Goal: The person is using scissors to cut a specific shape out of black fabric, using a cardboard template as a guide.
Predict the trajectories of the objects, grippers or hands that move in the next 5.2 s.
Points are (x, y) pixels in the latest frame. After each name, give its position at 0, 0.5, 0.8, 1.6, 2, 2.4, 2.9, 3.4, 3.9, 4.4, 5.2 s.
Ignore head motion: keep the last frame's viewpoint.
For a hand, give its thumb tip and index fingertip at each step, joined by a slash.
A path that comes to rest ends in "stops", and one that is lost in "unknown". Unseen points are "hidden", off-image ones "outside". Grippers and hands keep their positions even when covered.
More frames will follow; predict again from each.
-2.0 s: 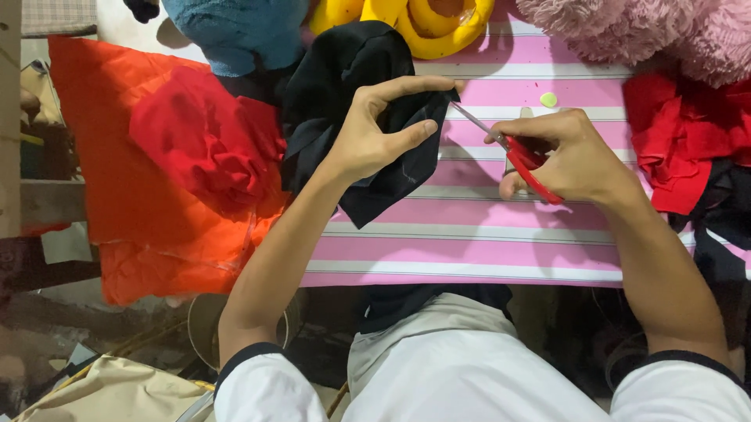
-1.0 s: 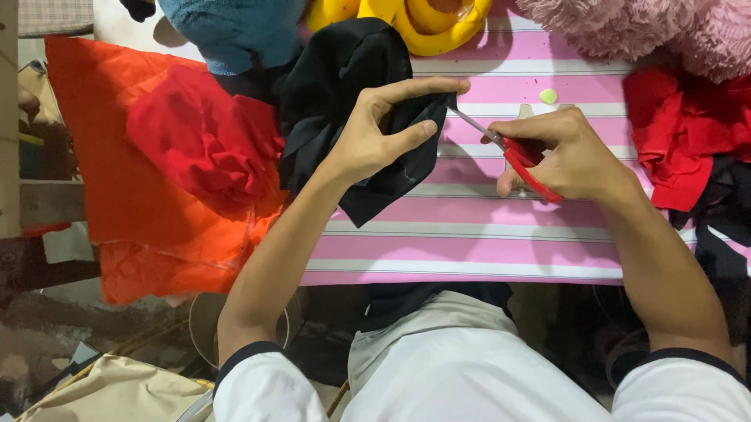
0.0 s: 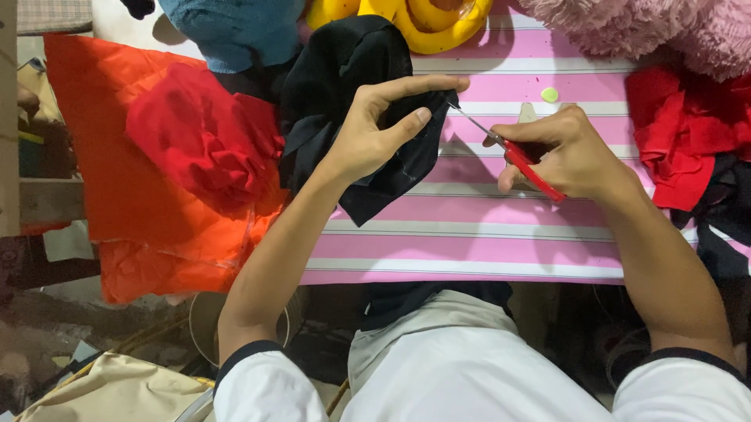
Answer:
left hand: (432, 109)/(459, 82) (435, 110)/(457, 80) (433, 112)/(455, 78) (438, 125)/(466, 82) (442, 127)/(466, 82) (442, 127)/(467, 83) (442, 127)/(466, 83) (436, 122)/(464, 84) stops

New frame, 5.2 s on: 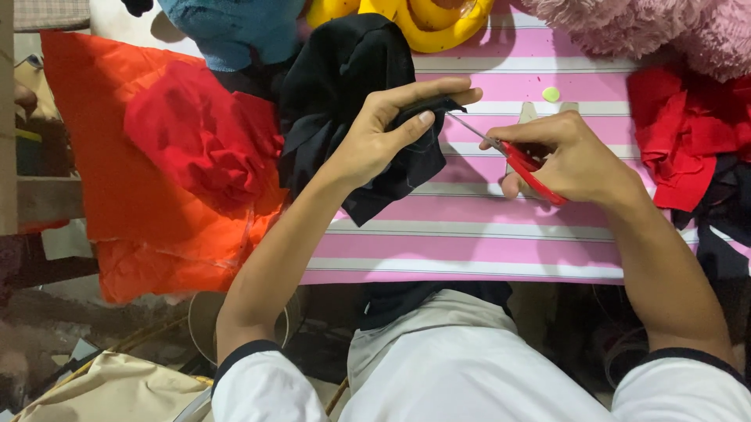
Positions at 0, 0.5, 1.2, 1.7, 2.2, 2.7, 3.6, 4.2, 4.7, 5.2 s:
red-handled scissors: (508, 151) (508, 152) (509, 152) (507, 152) (508, 151) (516, 143) (519, 138) (568, 106) stops
black fabric piece: (406, 158) (410, 160) (410, 159) (410, 159) (411, 159) (413, 157) (426, 150) (450, 143) (441, 127) (443, 127)
left hand: (436, 117)/(468, 80) (441, 121)/(473, 90) (438, 118)/(470, 85) (440, 121)/(471, 89) (438, 119)/(459, 64) (427, 112)/(443, 59) (414, 84)/(415, 32) (453, 158)/(454, 104) (445, 125)/(448, 130) (454, 129)/(434, 134)
right hand: (495, 193)/(483, 147) (493, 190)/(484, 145) (492, 191)/(485, 145) (492, 189)/(483, 144) (493, 176)/(482, 149) (487, 165)/(487, 133) (484, 134)/(498, 120) (523, 114)/(538, 100) (506, 119)/(523, 99) (519, 108)/(533, 97)

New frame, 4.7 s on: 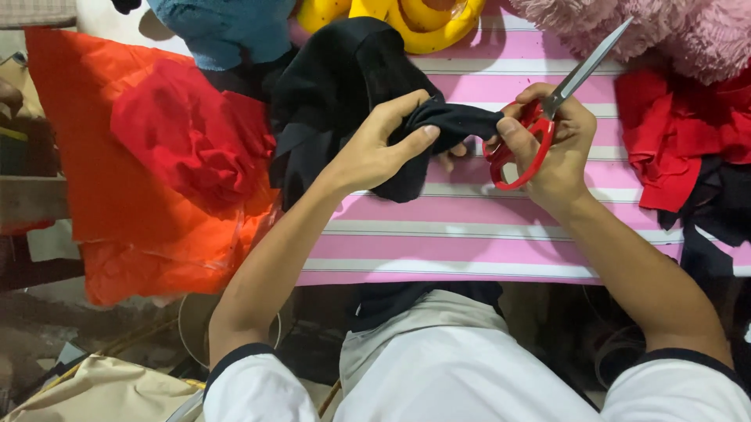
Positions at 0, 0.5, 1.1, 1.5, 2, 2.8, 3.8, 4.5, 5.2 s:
red-handled scissors: (547, 113) (551, 110) (545, 108) (494, 150) (487, 153) (525, 127) (522, 130) (563, 118) (601, 98)
black fabric piece: (432, 129) (434, 129) (435, 142) (437, 138) (425, 136) (436, 141) (434, 144) (435, 139) (452, 125)
left hand: (436, 127)/(439, 131) (445, 131)/(425, 136) (441, 123)/(436, 127) (440, 116)/(446, 132) (432, 117)/(441, 118) (439, 140)/(454, 129) (414, 95)/(417, 110) (422, 114)/(418, 126) (394, 88)/(391, 60)
right hand: (496, 121)/(513, 102) (509, 111)/(523, 100) (505, 107)/(515, 95) (461, 155)/(476, 129) (447, 174)/(465, 140) (477, 139)/(496, 124) (477, 143)/(493, 130) (511, 127)/(528, 114) (550, 103)/(580, 86)

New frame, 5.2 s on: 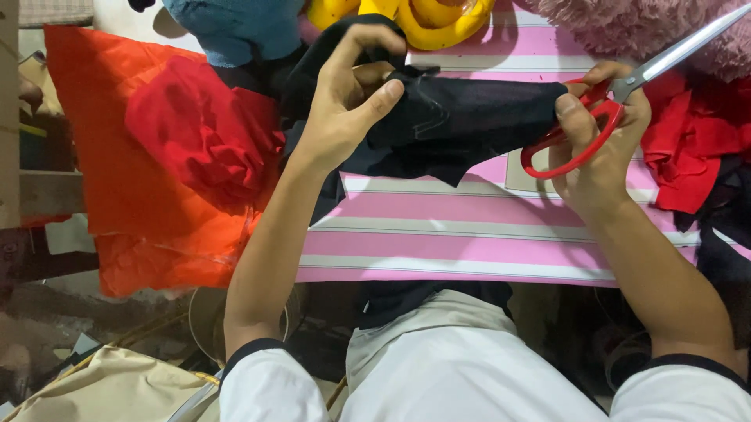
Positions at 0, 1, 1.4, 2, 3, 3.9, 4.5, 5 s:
red-handled scissors: (615, 94) (572, 95) (600, 94) (576, 110) (537, 129) (492, 175) (494, 171) (494, 168)
black fabric piece: (460, 121) (455, 130) (467, 105) (450, 95) (453, 98) (442, 84) stops
left hand: (401, 83)/(398, 55) (391, 89)/(407, 94) (475, 157)/(496, 125) (438, 121)/(411, 136) (442, 115)/(405, 109) (422, 103)/(387, 95) (426, 106)/(400, 88) (429, 107)/(406, 89)
right hand: (562, 99)/(593, 81) (523, 109)/(543, 95) (545, 99)/(575, 85) (526, 107)/(549, 101) (489, 136)/(508, 124) (469, 208)/(470, 162) (469, 194)/(471, 161) (470, 196)/(472, 169)

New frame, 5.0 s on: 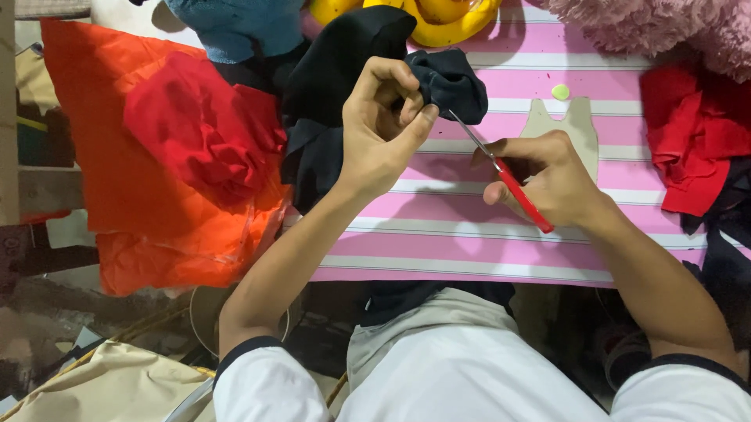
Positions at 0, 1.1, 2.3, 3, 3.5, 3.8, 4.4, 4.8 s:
black fabric piece: (449, 86) (451, 90) (457, 99) stops
left hand: (437, 109)/(414, 90) (434, 105)/(413, 87) (442, 115)/(396, 73) (443, 107)/(422, 78) (452, 114)/(432, 78) (446, 110)/(432, 82) (448, 111)/(439, 81) (449, 113)/(438, 77)

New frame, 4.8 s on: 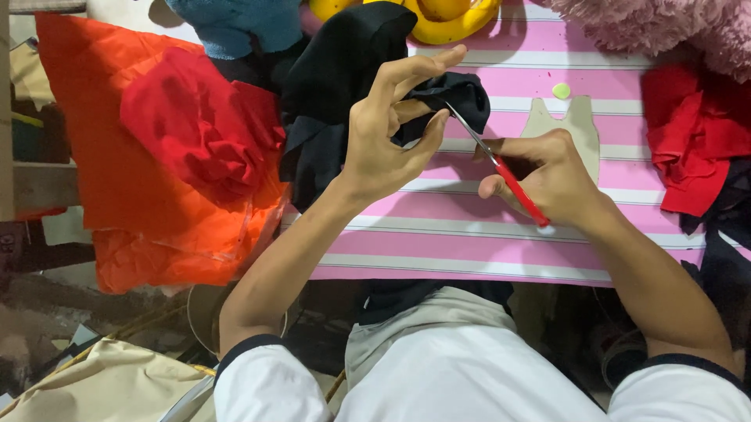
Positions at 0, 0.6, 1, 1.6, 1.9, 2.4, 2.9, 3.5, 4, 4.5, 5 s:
red-handled scissors: (499, 165) (497, 164) (515, 147) (509, 149) (504, 152) (495, 169) stops
black fabric piece: (454, 100) (449, 98) (454, 89) (444, 95) (443, 82) (455, 72) (460, 78) (466, 85) (467, 87) (469, 80) (470, 80)
left hand: (449, 110)/(439, 73) (441, 102)/(438, 72) (435, 104)/(435, 107) (432, 91)/(427, 103) (435, 89)/(435, 91) (441, 107)/(438, 113) (445, 117)/(440, 121) (453, 125)/(452, 130) stops
right hand: (473, 188)/(474, 163) (473, 188)/(480, 174) (492, 165)/(487, 146) (477, 163)/(485, 147) (479, 166)/(478, 154) (481, 200)/(483, 180) (479, 192)/(479, 177) (478, 190)/(483, 184) stops

